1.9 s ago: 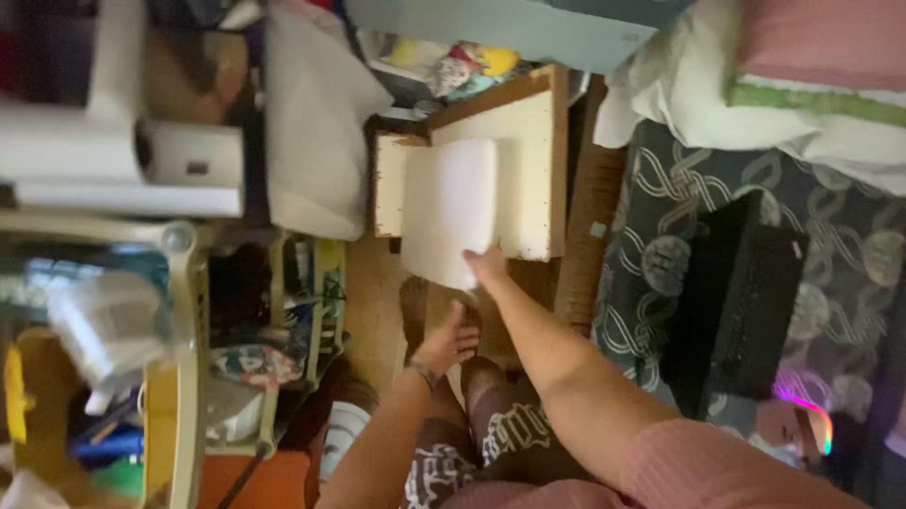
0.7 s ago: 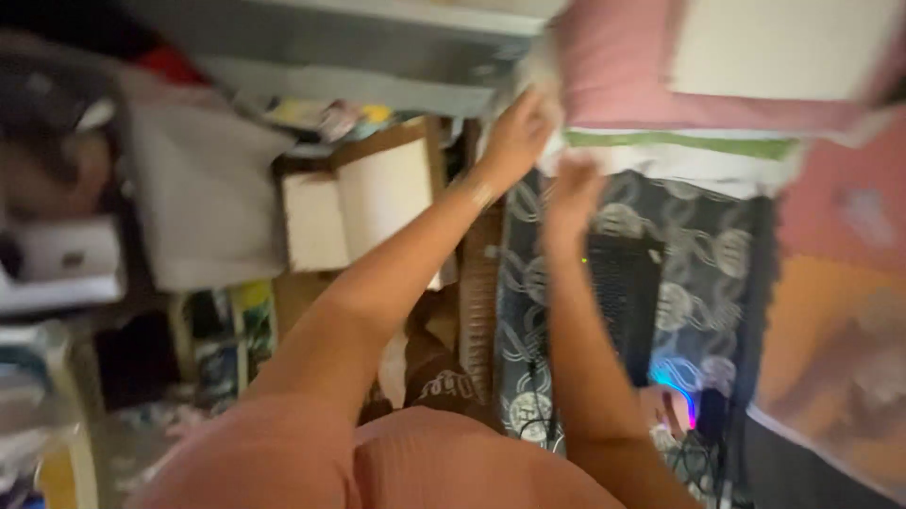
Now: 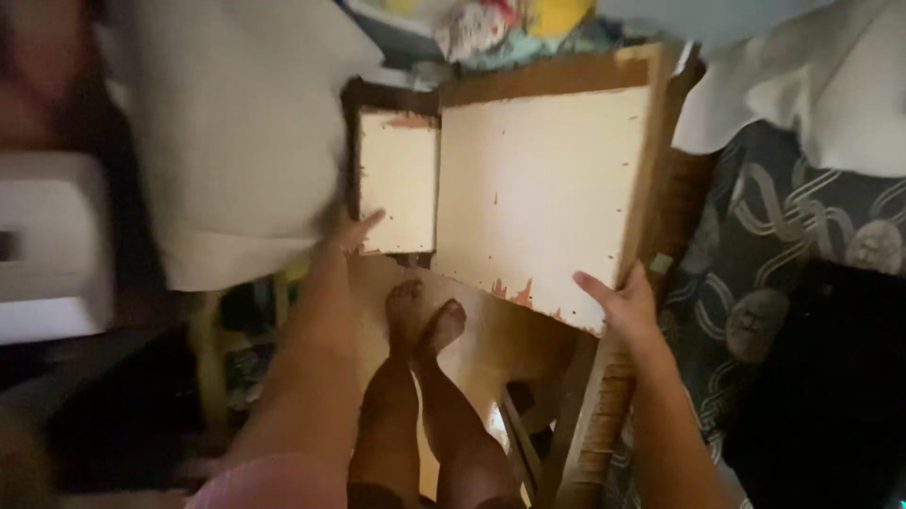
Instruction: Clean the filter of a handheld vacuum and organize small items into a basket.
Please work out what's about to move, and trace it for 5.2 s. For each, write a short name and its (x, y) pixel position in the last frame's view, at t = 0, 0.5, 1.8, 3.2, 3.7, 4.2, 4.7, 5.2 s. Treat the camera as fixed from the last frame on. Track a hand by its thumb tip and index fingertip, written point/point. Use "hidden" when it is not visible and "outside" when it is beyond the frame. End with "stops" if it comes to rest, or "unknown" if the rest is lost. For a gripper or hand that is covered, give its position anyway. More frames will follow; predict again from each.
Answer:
wooden step stool with white tops: (507, 198) (525, 215) (470, 265) stops
light blue patterned cloth: (531, 48) (531, 48) (531, 48) (567, 54) (585, 35) (588, 12) hidden hidden
white plastic drawer front panel: hidden (495, 61) (495, 61) (495, 61) (495, 61) (495, 61) (495, 61) (477, 72)
left hand: (386, 212)/(364, 216) (374, 195)/(356, 178) (420, 81)/(424, 54) outside unknown
right hand: (581, 272)/(614, 255) (576, 315)/(603, 299) (371, 208)/(385, 147) (508, 15)/outside (548, 8)/outside (569, 2)/outside (577, 18)/(593, 26) unknown

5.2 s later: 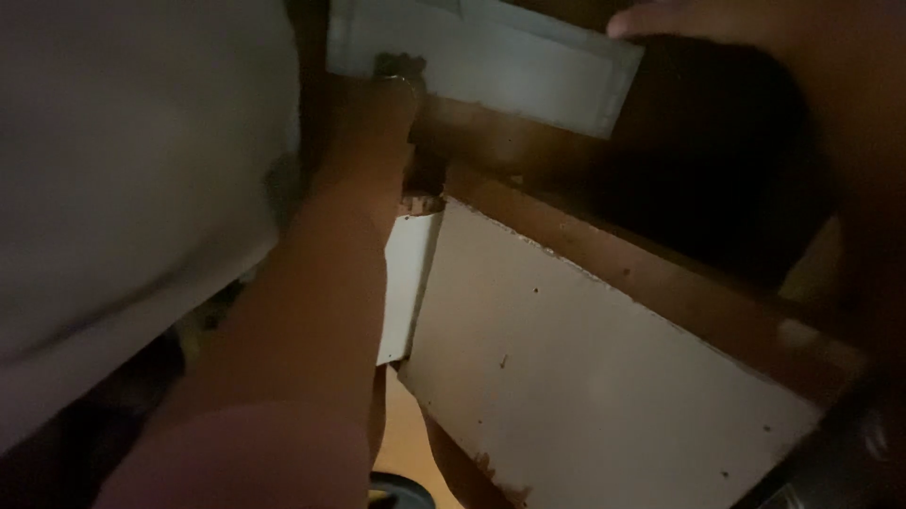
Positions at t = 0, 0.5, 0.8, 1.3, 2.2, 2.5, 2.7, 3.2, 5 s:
white plastic drawer front panel: (481, 59) (436, 52) (388, 127) (472, 267) (476, 422) (461, 369) (500, 323) (589, 257) (680, 196)
left hand: (421, 86)/(413, 72) (374, 96)/(370, 85) (340, 207)/(344, 157) (294, 304)/(311, 280) (386, 372)/(420, 336) (367, 333)/(383, 296) (246, 314)/(197, 303) (346, 224)/(317, 188) (494, 76)/(527, 21)

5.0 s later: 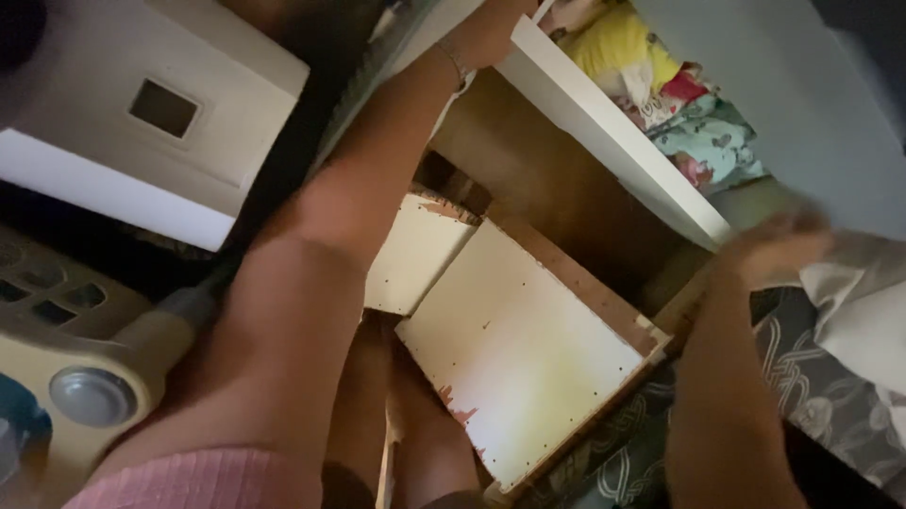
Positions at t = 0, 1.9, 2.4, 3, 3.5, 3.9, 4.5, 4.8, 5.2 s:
wooden step stool with white tops: (507, 339) (507, 339) (507, 339) (507, 339) (507, 339) (464, 384) (529, 279) (533, 259) (510, 300)
white plastic drawer front panel: (616, 134) (583, 150) (605, 173) (575, 136) (586, 145) stops
plastic drawer of clothes: (654, 96) (654, 96) (642, 138) hidden hidden hidden hidden hidden hidden
right hand: (776, 212)/(796, 206) (560, 91)/(559, 58) (651, 179)/(665, 156) (707, 184)/(688, 165) (636, 377)/(656, 357) (548, 402)/(561, 384) (628, 279)/(635, 269) (607, 282)/(669, 279) (565, 339)/(614, 325)

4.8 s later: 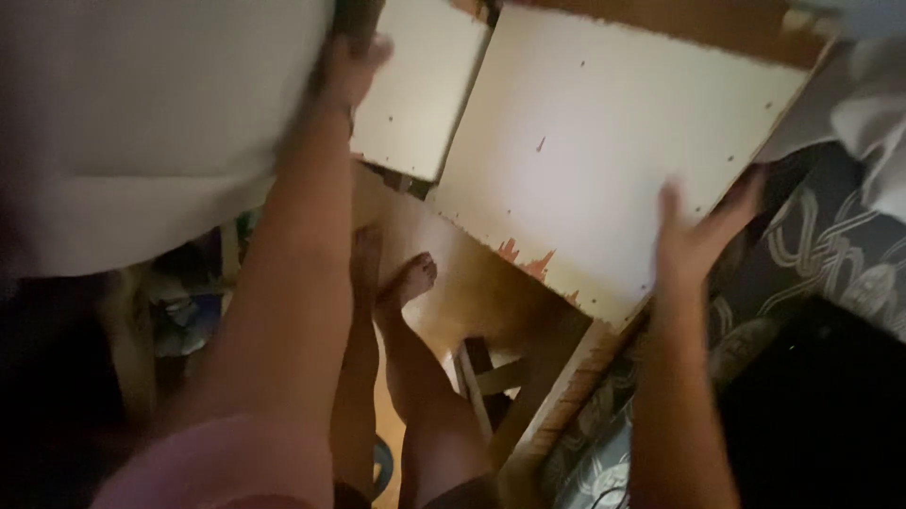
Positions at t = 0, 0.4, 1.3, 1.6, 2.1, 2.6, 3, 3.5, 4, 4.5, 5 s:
wooden step stool with white tops: (573, 141) (533, 173) hidden hidden hidden hidden hidden hidden hidden hidden hidden
left hand: (391, 53)/(375, 41) (338, 113)/(265, 88) unknown
right hand: (676, 184)/(763, 173) (617, 251)/(682, 233) unknown

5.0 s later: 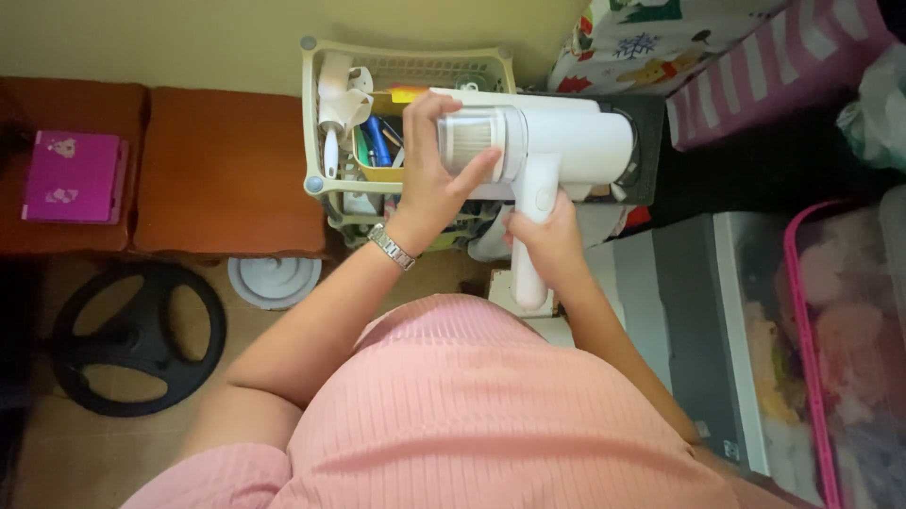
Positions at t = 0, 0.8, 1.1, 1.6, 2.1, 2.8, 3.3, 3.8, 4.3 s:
white handheld vacuum body: (552, 147) (541, 154) (539, 155) (542, 157) (562, 141) (562, 134) (548, 149) (465, 112) (451, 104)
clear dust cup with filter: (476, 144) (479, 146) (469, 155) (480, 142) (495, 115) (480, 138) (480, 144) (412, 143) (410, 160)
round white filter cap: (510, 144) (510, 149) (510, 156) (519, 146) (536, 127) (515, 138) (515, 147) (440, 123) (442, 150)
left hand: (497, 160)/(457, 107) (485, 180)/(480, 117) (402, 128)/(417, 52) (427, 58)/(432, 7) (494, 88)/(480, 44) (479, 186)/(473, 101) (475, 188)/(460, 97) (390, 155)/(406, 115) (392, 179)/(402, 135)
right hand: (509, 217)/(519, 198) (521, 219)/(519, 205) (518, 224)/(519, 212) (519, 218)/(519, 206) (528, 203)/(530, 195) (521, 210)/(523, 196) (516, 216)/(517, 205) (451, 150)/(449, 142) (488, 110)/(465, 112)

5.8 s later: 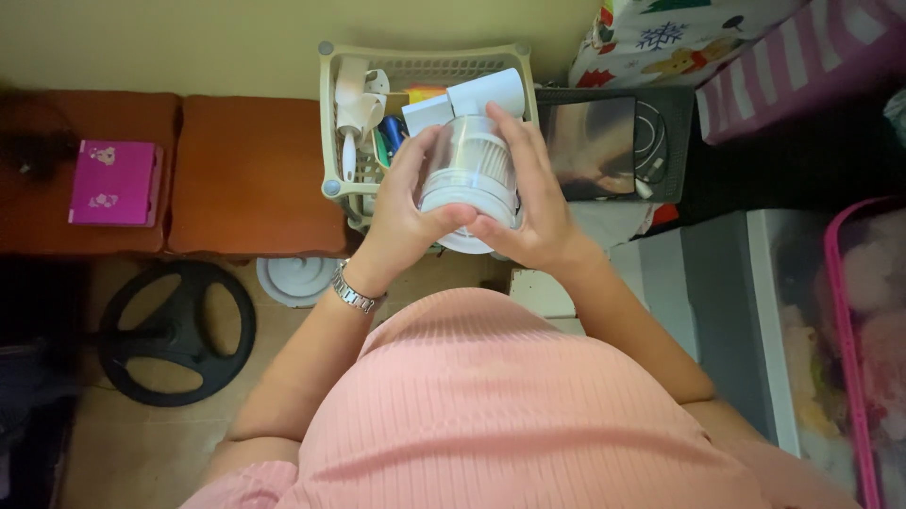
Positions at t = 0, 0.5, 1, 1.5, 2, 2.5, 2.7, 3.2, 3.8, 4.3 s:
clear dust cup with filter: (470, 170) (483, 188) (497, 188) (500, 184) (500, 178) (498, 195) (497, 198) (494, 195) (495, 189) (503, 174)
round white filter cap: (469, 219) (459, 188) (467, 182) (468, 178) (474, 85) (405, 98) stops
left hand: (472, 217)/(448, 131) (490, 214)/(454, 130) (461, 174)/(463, 144) (474, 176)/(465, 143) (473, 164)/(457, 156) (478, 183)/(477, 199) (480, 202)/(493, 201) (454, 186)/(481, 180) (459, 177)/(489, 178) (483, 212)/(495, 181)
right hand: (472, 225)/(502, 111) (514, 152)/(480, 150) (528, 159)/(505, 159) (529, 150)/(506, 152) (529, 159)/(493, 147) (526, 170)/(500, 167) (529, 166)/(511, 165) (530, 168)/(518, 150) (529, 149)/(514, 147) (546, 123)/(492, 138)

